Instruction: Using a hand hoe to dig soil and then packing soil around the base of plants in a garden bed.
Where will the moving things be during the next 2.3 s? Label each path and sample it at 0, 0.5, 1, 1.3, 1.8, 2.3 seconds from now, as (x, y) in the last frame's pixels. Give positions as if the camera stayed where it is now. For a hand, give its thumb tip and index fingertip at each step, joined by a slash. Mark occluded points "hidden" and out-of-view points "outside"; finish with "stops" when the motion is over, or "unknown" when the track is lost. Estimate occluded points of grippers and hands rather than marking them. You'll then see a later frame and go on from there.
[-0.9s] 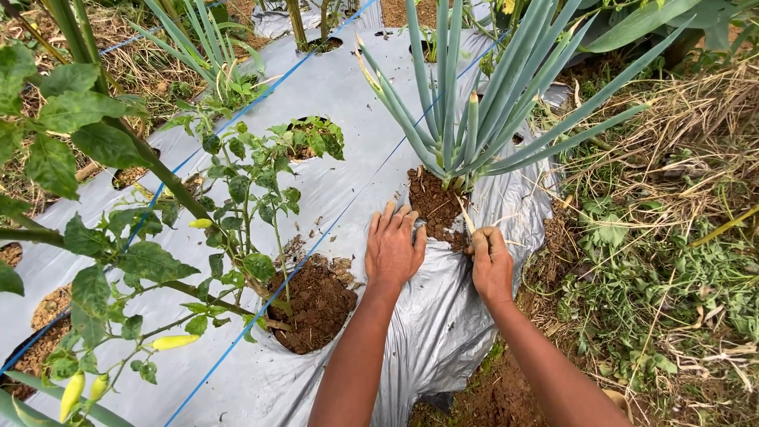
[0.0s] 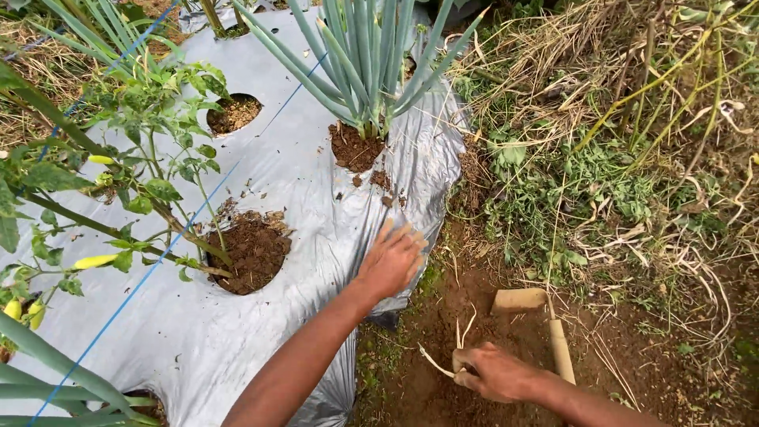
pale dried onion leaf: (452, 370) (499, 380) (534, 290) (529, 282) stops
hand hoe with wooden handle: (555, 331) (555, 331) (555, 331) (555, 331) (555, 331) (563, 367)
left hand: (424, 261)/(427, 244) (459, 383)/(455, 371) (499, 368)/(490, 356) (514, 373)/(507, 359) (525, 367)/(519, 356) (539, 371)/(533, 355)
right hand: (458, 382)/(462, 382) (513, 393)/(515, 392) (565, 343)/(559, 332) (572, 391)/(575, 359) (564, 372)/(573, 343) (570, 396)/(573, 384)

